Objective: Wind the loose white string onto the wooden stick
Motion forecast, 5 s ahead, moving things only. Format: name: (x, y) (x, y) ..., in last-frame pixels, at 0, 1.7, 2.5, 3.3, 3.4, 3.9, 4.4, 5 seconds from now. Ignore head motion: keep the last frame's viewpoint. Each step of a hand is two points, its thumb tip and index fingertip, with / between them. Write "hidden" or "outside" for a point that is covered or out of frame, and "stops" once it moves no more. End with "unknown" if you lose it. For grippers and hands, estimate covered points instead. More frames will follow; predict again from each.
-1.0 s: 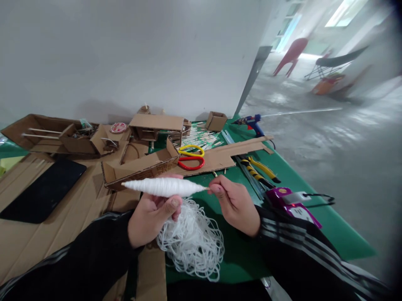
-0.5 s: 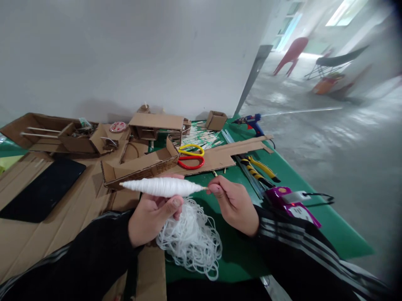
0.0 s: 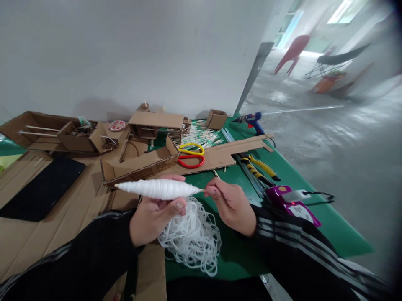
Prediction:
wooden stick wound with white string: (160, 189) (166, 211) (185, 170) (188, 167) (182, 174) (204, 149) (269, 5) (192, 91)
bundle of loose white string: (191, 237) (191, 237) (196, 222) (195, 216) (193, 212) (198, 201) (217, 98) (185, 102)
right hand: (207, 187)/(205, 195) (191, 217)/(189, 194) (200, 184)/(198, 195) (202, 181)/(199, 192) (199, 187)/(194, 192) (215, 170)/(205, 175) (259, 56)/(230, 65) (191, 106)/(194, 102)

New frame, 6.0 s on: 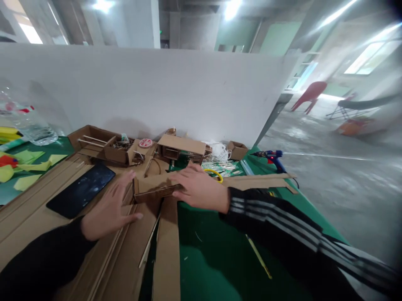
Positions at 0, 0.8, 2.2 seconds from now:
long open cardboard box with printed side: (160, 186) (201, 209) (196, 215)
left hand: (142, 212)/(134, 173) (180, 258)/(181, 171) (190, 243)/(199, 191)
right hand: (173, 192)/(170, 182) (237, 195)/(226, 199) (212, 251)/(212, 204)

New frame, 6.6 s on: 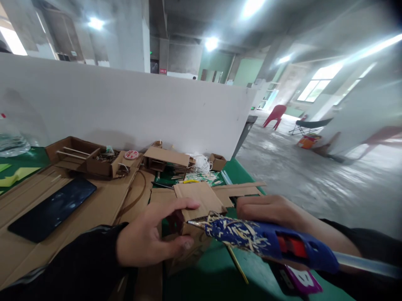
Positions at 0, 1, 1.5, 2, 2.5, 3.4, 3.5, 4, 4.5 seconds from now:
blue hot glue gun: (267, 240) (273, 237) (277, 236) (283, 236) (285, 237) (280, 240) stops
right hand: (249, 243)/(259, 242) (253, 244)/(266, 241) (256, 245)/(269, 241) (259, 242)/(273, 241) (266, 244)/(284, 241) (266, 253)/(253, 237) (264, 251)/(253, 237) (258, 246)/(260, 236) (262, 248)/(265, 236)

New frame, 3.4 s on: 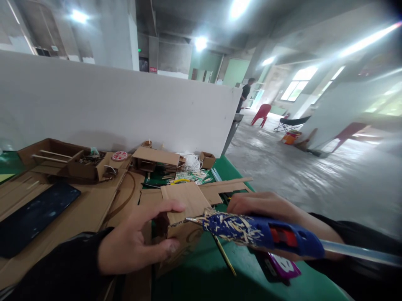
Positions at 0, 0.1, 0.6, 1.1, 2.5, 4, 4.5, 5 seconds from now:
blue hot glue gun: (261, 232) (260, 232) (259, 231) (262, 230) hidden hidden (276, 229) (270, 227)
left hand: (171, 240)/(180, 207) (171, 241)/(180, 208) (171, 239)/(181, 207) (171, 240)/(180, 207) (169, 239)/(177, 207) (166, 234)/(173, 204) unknown
right hand: (249, 246)/(237, 232) (246, 245)/(236, 232) (241, 240)/(243, 230) (245, 242)/(248, 230) unknown

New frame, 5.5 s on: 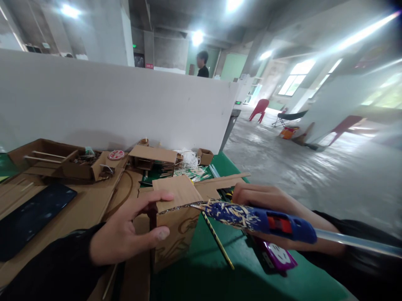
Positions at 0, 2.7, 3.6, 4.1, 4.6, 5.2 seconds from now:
long open cardboard box with printed side: (176, 219) (177, 220) (179, 217) (154, 197) (131, 179) (116, 198)
blue hot glue gun: (259, 220) (265, 211) (244, 156) (239, 158) (233, 160) (233, 160)
left hand: (163, 226)/(169, 196) (159, 227)/(168, 200) (159, 219)/(164, 195) unknown
right hand: (242, 226)/(239, 220) (247, 214)/(257, 218) (238, 159)/(238, 158) unknown

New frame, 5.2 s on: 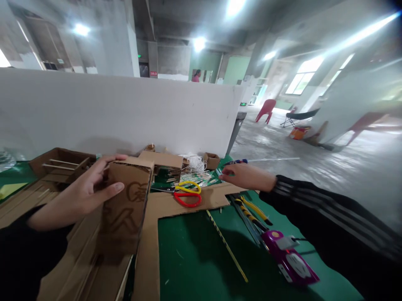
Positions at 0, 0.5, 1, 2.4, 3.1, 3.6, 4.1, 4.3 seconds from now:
wooden stick wound with white string: (192, 158) (192, 158) (192, 158) hidden (211, 122) (174, 215) (164, 211) (160, 209)
bundle of loose white string: (195, 164) (195, 164) (195, 164) hidden (232, 145) (198, 241) (185, 245) (190, 241)
long open cardboard box with printed side: (126, 205) (99, 235) (111, 219) (110, 210) stops
left hand: (125, 182)/(127, 158) (126, 209)/(140, 189) (136, 189)/(139, 189) (200, 293)/outside (199, 250)/(198, 236) (187, 222)/(189, 210) unknown

